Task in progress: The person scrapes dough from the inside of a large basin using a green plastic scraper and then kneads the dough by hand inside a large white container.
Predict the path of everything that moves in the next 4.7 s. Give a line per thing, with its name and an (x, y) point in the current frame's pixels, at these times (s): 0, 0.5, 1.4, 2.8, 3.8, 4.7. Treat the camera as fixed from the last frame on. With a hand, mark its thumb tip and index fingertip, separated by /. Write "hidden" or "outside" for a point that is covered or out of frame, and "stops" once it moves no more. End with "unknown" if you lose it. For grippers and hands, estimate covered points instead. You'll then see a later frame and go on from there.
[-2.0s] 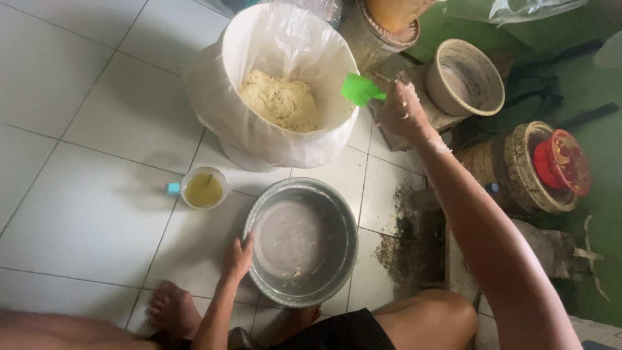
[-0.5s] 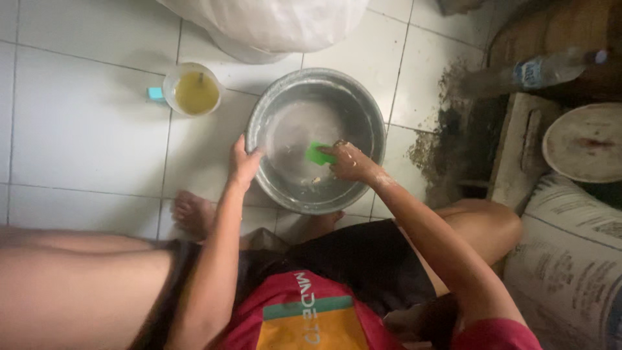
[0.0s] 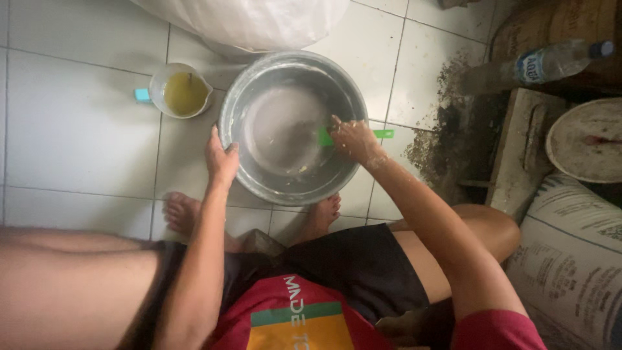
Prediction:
green plastic spatula: (354, 135) (353, 126) (338, 170) (316, 133) (347, 140) (346, 167)
grey round basin: (294, 129) (298, 148) (299, 151) (301, 154) stops
left hand: (235, 143)/(215, 123) (244, 136)/(229, 106) (243, 134)/(233, 104) (246, 142)/(233, 114) (248, 140)/(236, 112) (249, 139)/(239, 111)
right hand: (346, 141)/(333, 134) (347, 131)/(332, 125) (337, 184)/(311, 170) (307, 142)/(292, 136) (345, 149)/(336, 151) (329, 180)/(319, 179)

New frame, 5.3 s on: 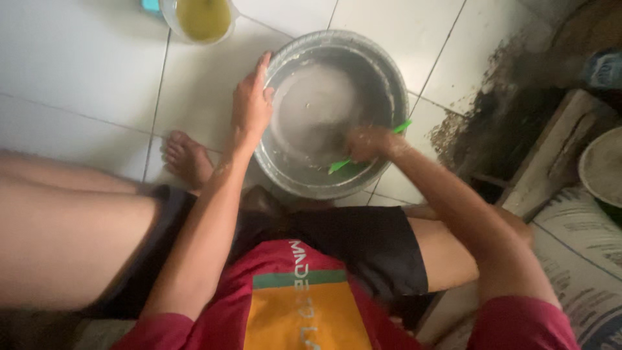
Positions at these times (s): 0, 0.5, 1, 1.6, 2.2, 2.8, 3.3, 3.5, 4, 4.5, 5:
green plastic spatula: (369, 147) (380, 136) (355, 146) (361, 123) (336, 127) (348, 110) (335, 112) (334, 117) (339, 125) (332, 133) outside
grey round basin: (330, 115) (332, 115) (329, 112) (331, 113) (329, 113) (325, 110) (327, 108) (325, 108) (325, 108) (328, 118) (336, 128)
left hand: (271, 90)/(266, 52) (273, 91)/(267, 54) (271, 88)/(264, 52) (269, 91)/(264, 56) (265, 93)/(259, 55) (263, 91)/(253, 54) (261, 92)/(254, 55) (262, 92)/(253, 55) (264, 93)/(254, 56) (264, 97)/(258, 64) (274, 99)/(269, 69)
right hand: (347, 154)/(344, 156) (357, 150)/(352, 150) (336, 161)/(336, 160) (353, 139)/(334, 142) (328, 153)/(319, 158) (344, 131)/(324, 138) (337, 132)/(310, 140) (334, 141)/(316, 149) (327, 149)/(311, 153) (330, 140)/(309, 123) outside

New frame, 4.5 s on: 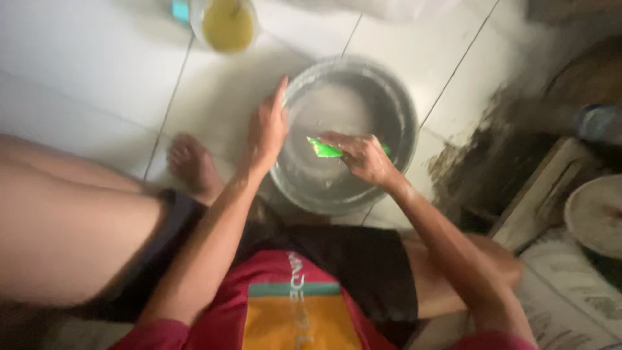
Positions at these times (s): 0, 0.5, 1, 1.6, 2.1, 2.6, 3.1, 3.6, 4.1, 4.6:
green plastic spatula: (347, 149) outside outside outside (534, 1) outside outside outside outside outside
grey round basin: (342, 135) (348, 145) stops
left hand: (284, 109)/(283, 78) (292, 112)/(291, 84) (292, 110)/(293, 81) (292, 111)/(294, 85) (293, 111)/(295, 84) (292, 113)/(293, 82) (292, 113)/(294, 84) stops
right hand: (344, 155)/(326, 137) outside outside outside outside outside outside outside outside outside

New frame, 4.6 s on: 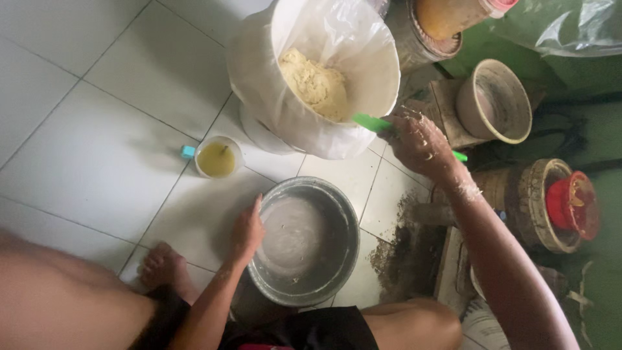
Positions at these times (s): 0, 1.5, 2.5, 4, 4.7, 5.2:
green plastic spatula: (406, 137) (429, 185) (398, 217) (378, 213) (375, 207) (375, 207)
grey round basin: (302, 241) (306, 221) (336, 222) (295, 212) (294, 211) (300, 210)
left hand: (256, 219)/(257, 197) (259, 216)/(243, 204) (291, 220)/(319, 196) (243, 214)/(238, 222) (243, 210)/(243, 207) (252, 213)/(252, 211)
right hand: (378, 131)/(371, 118) (410, 179)/(412, 171) (339, 228)/(338, 220) (312, 222)/(305, 207) (267, 263)/(250, 237) (303, 240)/(313, 219)

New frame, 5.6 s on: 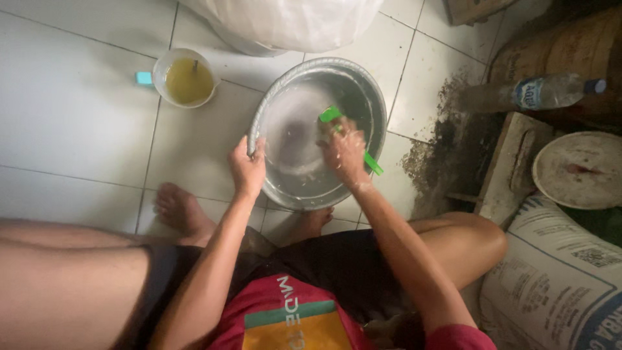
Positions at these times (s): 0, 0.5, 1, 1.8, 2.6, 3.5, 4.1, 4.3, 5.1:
green plastic spatula: (350, 141) (367, 146) (362, 142) (359, 164) (333, 170) (325, 185) (319, 189) (309, 195) (287, 185)
grey round basin: (317, 134) (315, 135) (303, 154) (310, 166) (307, 167) (308, 166) (308, 164) (309, 166) (300, 169)
left hand: (262, 141)/(260, 142) (261, 144)/(254, 128) (254, 132)/(255, 109) (273, 127)/(277, 118) (276, 128)/(279, 122) (273, 135)/(273, 121) (270, 137)/(271, 120) (267, 140)/(269, 125) (251, 121)/(253, 136)
right hand: (320, 144)/(324, 122) (357, 141)/(360, 125) (354, 143)/(343, 137) (361, 177)/(361, 170) (340, 180)/(341, 172) (330, 192)/(318, 197) (313, 201)/(313, 200) (305, 206)/(291, 209) (255, 179)/(246, 170)

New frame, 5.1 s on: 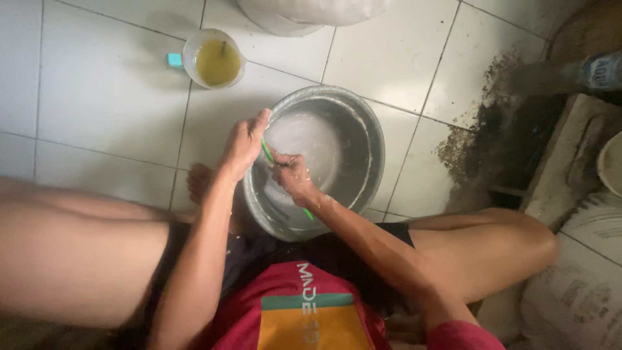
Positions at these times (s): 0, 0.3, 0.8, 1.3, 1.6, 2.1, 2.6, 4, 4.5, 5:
green plastic spatula: (287, 179) (314, 137) (344, 140) (316, 134) (311, 142) (328, 133) (320, 139) (314, 140) (361, 124) (346, 146)
grey round basin: (314, 162) (321, 147) (321, 133) (324, 133) (325, 135) (325, 133) (333, 130) (331, 128) (323, 124) (331, 122)
left hand: (265, 111)/(269, 126) (250, 106)/(259, 106) (261, 115)/(250, 106) (263, 115)/(251, 104) (265, 116)/(254, 106) (270, 115)/(257, 109) (263, 123)/(260, 121) (264, 117)/(258, 111) (259, 108)/(243, 91) (277, 110)/(257, 88)
right hand: (270, 169)/(261, 160) (308, 117)/(307, 109) (329, 151)/(314, 138) (306, 149)/(287, 139) (301, 156)/(275, 153) (316, 152)/(295, 137) (314, 142)/(292, 128) (305, 152)/(282, 136) (349, 130)/(330, 113) (334, 134)/(334, 121)

